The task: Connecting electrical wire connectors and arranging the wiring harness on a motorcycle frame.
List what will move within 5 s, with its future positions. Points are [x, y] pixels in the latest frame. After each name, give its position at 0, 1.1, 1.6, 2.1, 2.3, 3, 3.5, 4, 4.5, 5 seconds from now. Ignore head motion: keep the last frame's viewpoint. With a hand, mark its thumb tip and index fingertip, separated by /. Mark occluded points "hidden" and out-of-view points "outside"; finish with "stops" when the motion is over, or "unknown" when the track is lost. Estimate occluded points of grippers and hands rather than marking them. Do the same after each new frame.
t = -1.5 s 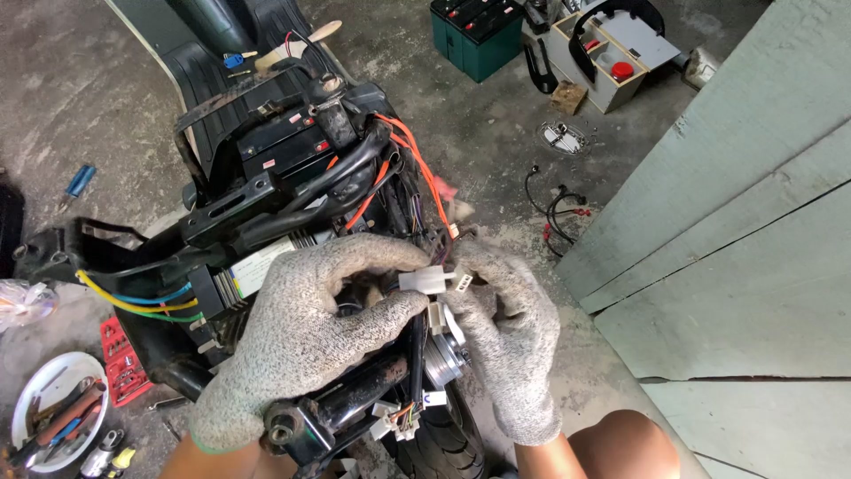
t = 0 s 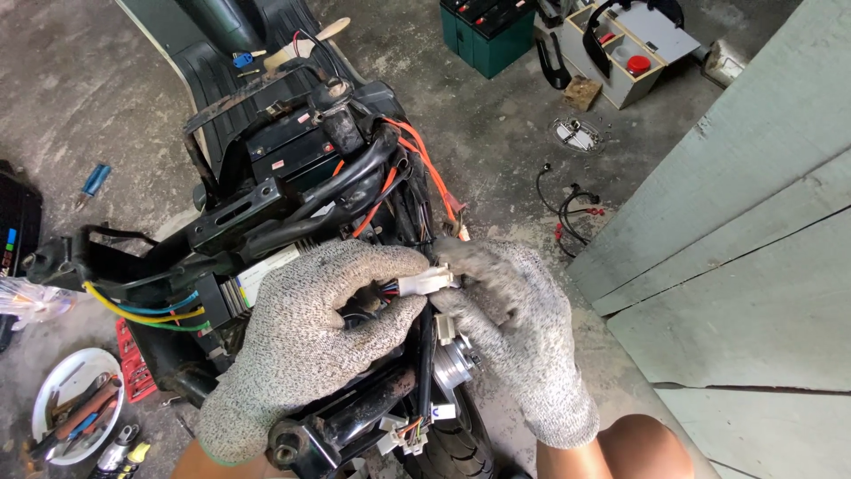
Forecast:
white wire connector with blue and red wires: [424, 283] [433, 285] [426, 276] [436, 277] [470, 289] [478, 303] [478, 307] [488, 293] stops
red wire connector: [444, 203] [444, 203] [444, 203] [444, 203] [444, 203] [444, 203] [438, 236] [432, 271] [303, 248] [327, 209]
large cream connector with wire bundle: hidden hidden hidden hidden hidden hidden hidden hidden [505, 191] [582, 290]
left hand: [416, 307]/[419, 262] [426, 302]/[436, 272] [427, 290]/[430, 264] [434, 289]/[439, 262] [389, 254]/[408, 221] [432, 250]/[442, 228] [499, 252]/[445, 240] [438, 329]/[414, 305] [314, 259]/[346, 218] [367, 237]/[352, 216]
right hand: [438, 301]/[446, 254] [447, 290]/[461, 264] [452, 284]/[458, 266] [454, 283]/[460, 269] [544, 263]/[545, 243] [473, 293]/[477, 277] [466, 309]/[483, 284] [531, 270]/[501, 246] [527, 224]/[481, 201] [570, 289]/[552, 299]

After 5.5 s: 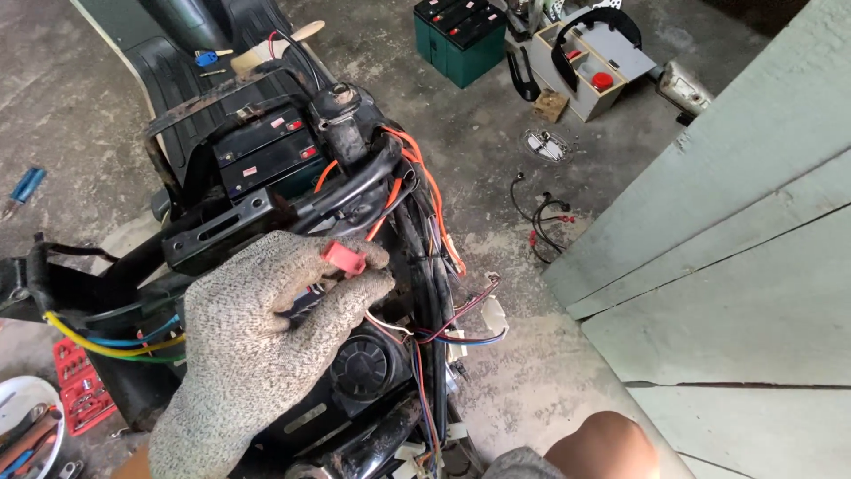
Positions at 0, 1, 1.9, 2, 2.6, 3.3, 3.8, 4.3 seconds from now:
red wire connector: [344, 258] [353, 285] [358, 292] [358, 291] [364, 296] [345, 289] [353, 287] [350, 297]
small beige wire connector: [456, 346] [456, 346] [466, 333] [469, 332] [468, 334] [455, 349] stops
left hand: [382, 284]/[366, 257] [384, 313]/[375, 285] [374, 320]/[404, 287] [372, 319]/[404, 285] [377, 325]/[407, 289] [353, 309]/[392, 279] [354, 303]/[392, 280] [353, 314]/[387, 285]

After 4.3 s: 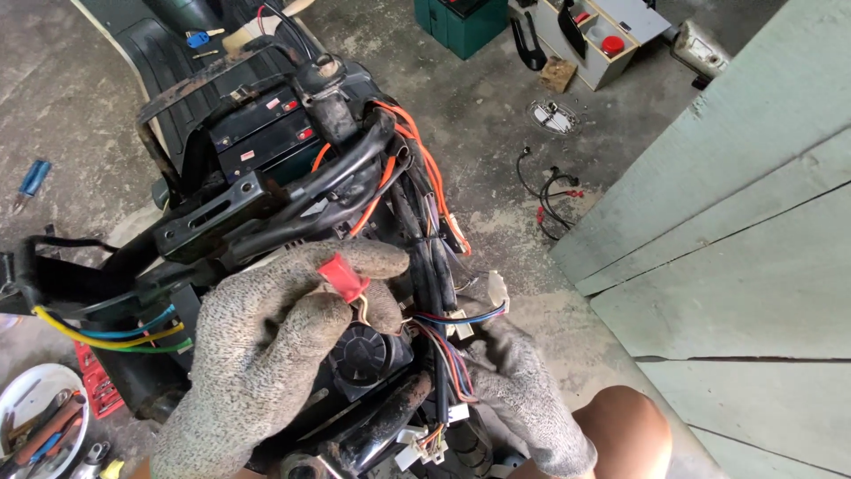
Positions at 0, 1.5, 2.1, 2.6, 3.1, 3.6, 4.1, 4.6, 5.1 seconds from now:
red wire connector: [343, 278] [350, 274] [363, 268] [387, 222] [523, 311] [465, 355] [441, 363] [436, 355] [450, 357]
small beige wire connector: [460, 325] hidden [480, 335] [477, 322] [478, 330] [465, 335] [461, 338] [456, 341] [452, 344]
left hand: [347, 296]/[383, 263] [359, 295]/[383, 264] [369, 299]/[393, 261] [394, 254]/[415, 240] [505, 329]/[511, 304] [443, 378]/[447, 357] [429, 390]/[415, 369] [430, 382]/[415, 372] [439, 395]/[434, 338]
right hand: [449, 369]/[445, 308] [484, 307]/[475, 339] [497, 347]/[496, 309] [474, 342]/[478, 315] [467, 346]/[472, 329] [450, 360]/[466, 324] [456, 380]/[464, 330] [473, 391]/[461, 331] [454, 374]/[458, 334]

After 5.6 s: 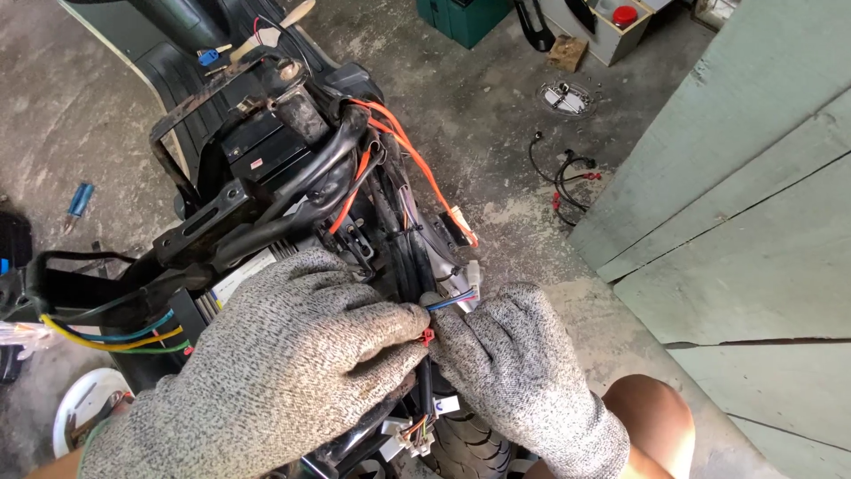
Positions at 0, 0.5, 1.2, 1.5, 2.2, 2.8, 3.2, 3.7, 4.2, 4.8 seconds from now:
red wire connector: [427, 335] [430, 337] [417, 346] [419, 344] [463, 315] stops
large cream connector with wire bundle: hidden hidden hidden hidden hidden hidden [587, 376] [598, 442] outside outside
left hand: [415, 365]/[412, 338] [415, 366]/[411, 332] [398, 387]/[401, 335] [405, 387]/[407, 331] [447, 325]/[449, 296] [430, 473]/[465, 383] [460, 457]/[504, 384] outside/[525, 427] outside outside/[465, 466]
right hand: [453, 367]/[443, 315] [434, 356]/[437, 307] [437, 351]/[430, 326] [433, 360]/[432, 334] [541, 365]/[518, 317] [513, 375]/[491, 301] [572, 403]/[573, 339] [559, 436]/[600, 384] outside/[568, 447] outside/[511, 456]

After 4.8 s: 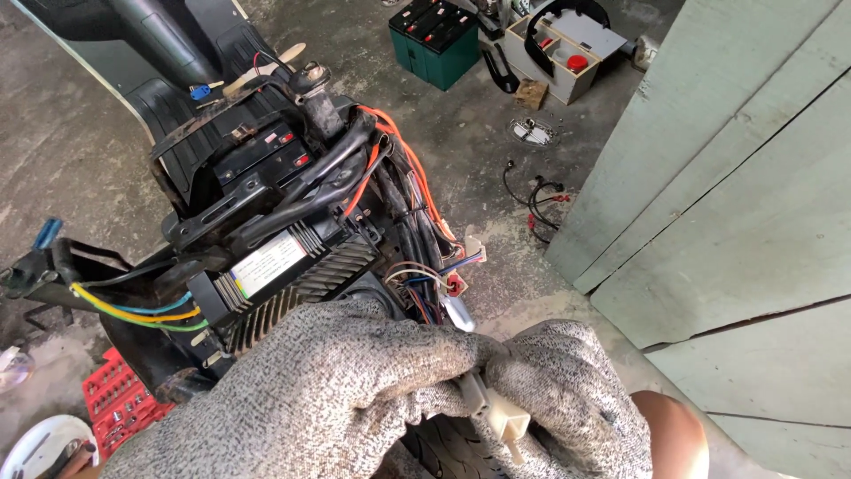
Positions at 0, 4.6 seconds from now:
right hand: [495, 410]/[497, 368] [420, 328]/[437, 297]

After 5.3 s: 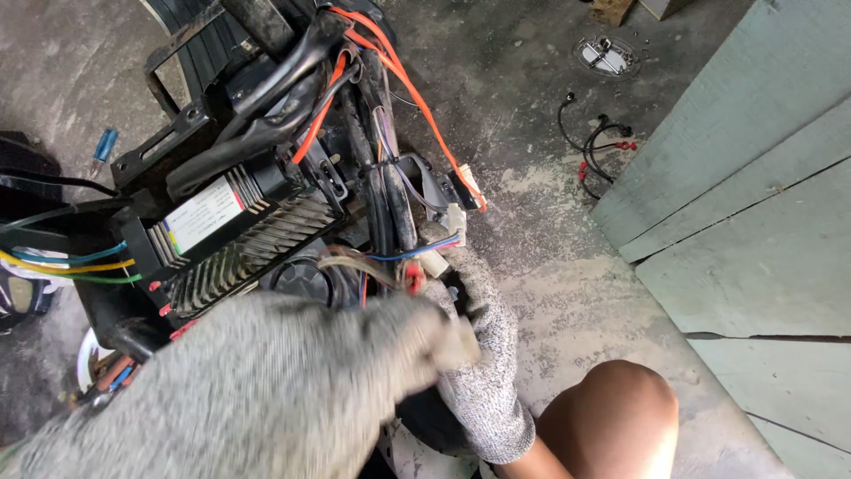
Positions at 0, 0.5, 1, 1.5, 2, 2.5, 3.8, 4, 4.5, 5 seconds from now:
large cream connector with wire bundle: hidden [426, 286] [549, 287] [540, 347] [547, 277] [645, 287] [491, 308] [535, 287] [619, 337] [521, 400]
right hand: [435, 351]/[439, 299] [513, 335]/[519, 314] [506, 345]/[507, 268] [514, 362]/[527, 338] [529, 309]/[543, 267] [599, 305]/[584, 270] [476, 357]/[490, 317] [513, 321]/[521, 300] [583, 303]/[538, 274] [476, 352]/[504, 315]

